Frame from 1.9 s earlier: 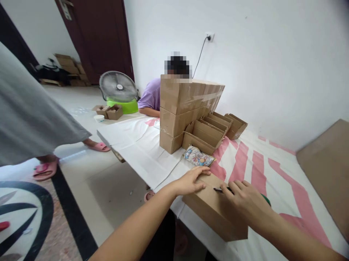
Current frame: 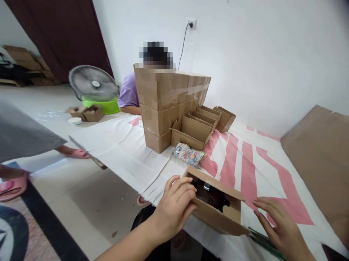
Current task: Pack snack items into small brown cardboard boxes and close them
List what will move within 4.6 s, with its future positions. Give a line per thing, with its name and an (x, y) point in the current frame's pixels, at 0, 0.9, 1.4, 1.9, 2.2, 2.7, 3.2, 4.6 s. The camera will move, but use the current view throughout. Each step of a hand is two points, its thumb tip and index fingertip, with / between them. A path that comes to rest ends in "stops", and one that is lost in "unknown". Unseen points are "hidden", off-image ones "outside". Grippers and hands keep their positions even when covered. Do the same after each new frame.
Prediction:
small brown cardboard box: (214, 203) (214, 206) (216, 199) (216, 201) (216, 205) (217, 206) (213, 216) (216, 199)
red snack packet: (213, 198) (213, 198) (213, 198) (213, 198) (213, 198) (213, 198) (213, 198) (220, 200)
left hand: (194, 201)/(197, 200) (193, 208)/(193, 210) (196, 200)/(202, 195) (195, 207)/(199, 206) (191, 229)/(193, 219) (183, 205)/(187, 201) (177, 219)/(178, 217) (197, 190)/(202, 191)
right hand: (258, 213)/(253, 205) (231, 183)/(229, 186) (244, 253)/(242, 257) unknown

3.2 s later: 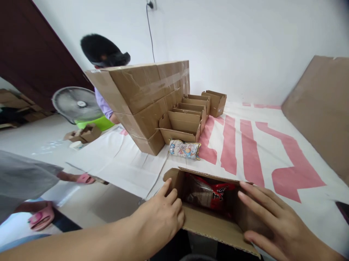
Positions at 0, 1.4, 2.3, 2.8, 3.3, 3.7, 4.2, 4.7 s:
small brown cardboard box: (210, 207) (212, 188) (213, 194) (213, 194) (169, 170) (165, 157) (172, 156) (172, 156)
red snack packet: (208, 194) (217, 188) (254, 163) (226, 170) (212, 174) (199, 159) (213, 136) (203, 99)
left hand: (175, 217)/(176, 215) (193, 183)/(199, 184) (209, 174)/(230, 162) (174, 206)/(171, 164) (159, 179)/(161, 163) (156, 164)/(156, 153) (157, 141)/(152, 128) (201, 100)/(197, 99)
right hand: (248, 229)/(239, 198) (236, 204)/(228, 181) (245, 175)/(242, 166) unknown

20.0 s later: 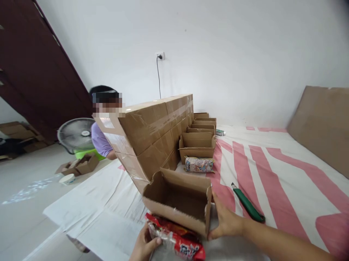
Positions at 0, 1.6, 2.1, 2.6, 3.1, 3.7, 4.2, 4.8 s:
small brown cardboard box: (179, 201) hidden (183, 177) (183, 177) (183, 177) (183, 177) (183, 177) (187, 174)
left hand: (162, 237)/(161, 219) (160, 232)/(160, 212) (161, 231)/(160, 208) (162, 231)/(161, 208) (161, 231)/(161, 209) (162, 231)/(162, 210) stops

